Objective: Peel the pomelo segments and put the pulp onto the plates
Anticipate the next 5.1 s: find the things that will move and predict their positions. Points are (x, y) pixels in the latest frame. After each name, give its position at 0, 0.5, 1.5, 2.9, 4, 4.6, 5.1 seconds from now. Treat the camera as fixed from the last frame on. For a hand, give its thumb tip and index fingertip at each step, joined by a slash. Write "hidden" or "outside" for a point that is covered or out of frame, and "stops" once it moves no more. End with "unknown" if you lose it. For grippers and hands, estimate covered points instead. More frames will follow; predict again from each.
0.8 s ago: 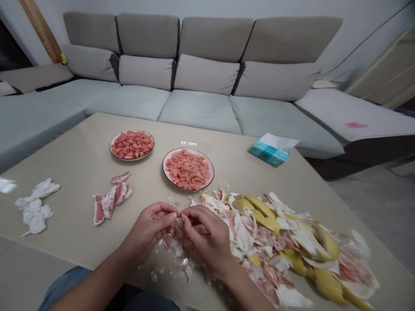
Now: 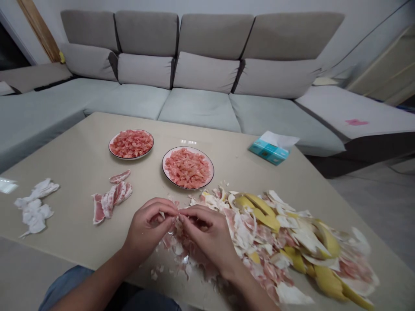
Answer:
small pink pomelo piece: (178, 217) (180, 224) (179, 217) hidden (169, 210) (174, 209) (176, 212)
left hand: (175, 216)/(179, 217) (180, 221)/(179, 220) (177, 217)/(178, 210) (176, 166)/(175, 162) (164, 201)/(173, 196) (176, 213)/(174, 208) (176, 216)/(174, 211)
right hand: (184, 216)/(177, 215) (185, 220)/(184, 225) (185, 217)/(179, 214) (185, 219)/(179, 220) (174, 215)/(167, 212) (177, 212)/(174, 213) (178, 216)/(176, 219)

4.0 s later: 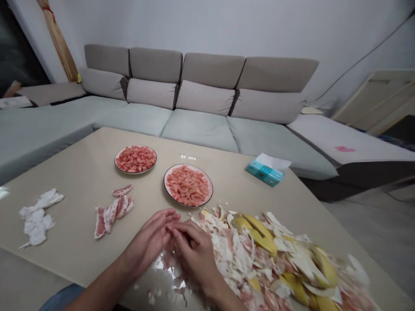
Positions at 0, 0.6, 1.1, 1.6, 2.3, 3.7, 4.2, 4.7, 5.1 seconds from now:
small pink pomelo piece: (171, 226) (176, 225) (177, 229) (177, 230) (178, 232) (177, 232) (176, 230) (175, 229) (175, 226)
left hand: (167, 216)/(175, 212) (177, 229)/(175, 224) (178, 232)/(175, 228) (179, 233)/(176, 228) (178, 231)/(177, 225) (178, 233)/(176, 232) (177, 230)/(174, 226) (174, 225)/(172, 224) (170, 221)/(173, 217)
right hand: (175, 231)/(169, 228) (178, 229)/(175, 230) (179, 232)/(177, 236) (180, 231)/(178, 236) (179, 233)/(177, 236) (180, 231)/(177, 234) (177, 232)/(178, 228) (180, 229)/(176, 226) (182, 228)/(179, 224)

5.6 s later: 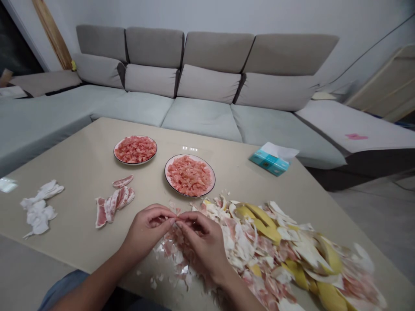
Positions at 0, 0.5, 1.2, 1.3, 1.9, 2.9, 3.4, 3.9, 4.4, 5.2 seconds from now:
small pink pomelo piece: (176, 219) (173, 221) (183, 214) (188, 208) hidden (179, 216) (179, 220) (182, 223) (170, 213) (178, 219)
left hand: (174, 219)/(178, 220) (171, 220)/(176, 222) (172, 215)/(171, 227) (175, 219)/(179, 223) (164, 201)/(169, 202) (178, 220)/(180, 218) (178, 227)/(180, 218) (180, 229)/(184, 228) (169, 210)/(171, 210) (177, 222)/(179, 214)
right hand: (179, 221)/(177, 220) (178, 224)/(177, 222) (185, 215)/(183, 209) (191, 209)/(190, 203) (213, 168)/(205, 166) (182, 221)/(180, 213) (186, 228)/(177, 222) (189, 233)/(180, 231) (192, 223)/(184, 220) (186, 220)/(181, 223)

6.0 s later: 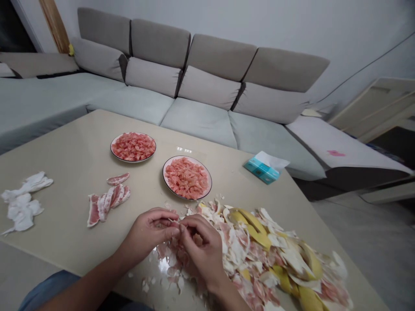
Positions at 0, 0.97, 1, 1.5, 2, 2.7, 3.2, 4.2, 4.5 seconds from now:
small pink pomelo piece: (179, 223) (180, 226) (180, 226) (179, 226) (177, 224) (177, 223) (178, 228) stops
left hand: (178, 228)/(177, 216) (179, 230)/(178, 223) (179, 231)/(179, 224) (178, 226)/(179, 226) (177, 225)/(180, 221) (175, 219)/(176, 217) (176, 225)/(176, 220) (177, 232)/(179, 229) (177, 229)/(180, 227)

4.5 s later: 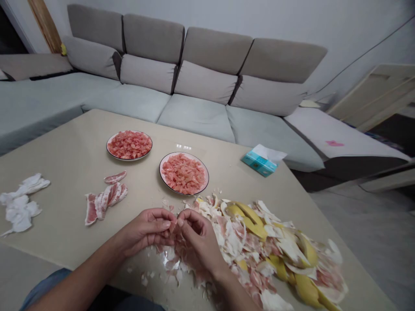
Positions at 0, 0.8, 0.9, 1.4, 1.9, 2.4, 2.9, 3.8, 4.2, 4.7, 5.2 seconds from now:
small pink pomelo piece: (174, 225) (174, 225) (174, 223) (170, 217) (169, 213) (168, 213) (172, 216) (167, 212) hidden hidden hidden
left hand: (172, 224)/(175, 221) (175, 226)/(172, 222) (176, 227)/(173, 216) (173, 222)/(170, 217) (168, 214)/(170, 213) (167, 214)/(170, 214) (171, 218)/(172, 215) (167, 210)/(168, 209) (159, 203)/(160, 202) (167, 187)/(165, 186) (183, 158)/(182, 156)
right hand: (177, 219)/(180, 226) (176, 219)/(178, 225) (177, 220)/(179, 224) (174, 218)/(173, 224) (184, 213)/(182, 212) (187, 212)/(182, 222) (175, 219)/(174, 218) (195, 190)/(194, 190) (199, 162)/(191, 162) (239, 206)/(233, 201) (238, 211)/(233, 207)

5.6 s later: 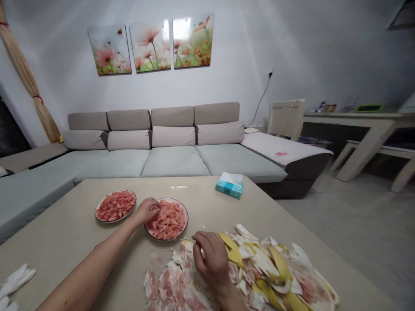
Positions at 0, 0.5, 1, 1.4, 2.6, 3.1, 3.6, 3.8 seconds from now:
long pomelo segment with white pith: (78, 291) (78, 291) (78, 291) (78, 291) hidden (85, 283) (59, 306) (52, 308)
left hand: (163, 208)/(163, 206) (163, 215)/(168, 212) (158, 205)/(158, 200) (142, 212)/(146, 204) (143, 215)/(144, 209) (93, 263)/(96, 254) (67, 286)/(74, 273) (58, 302)/(67, 275)

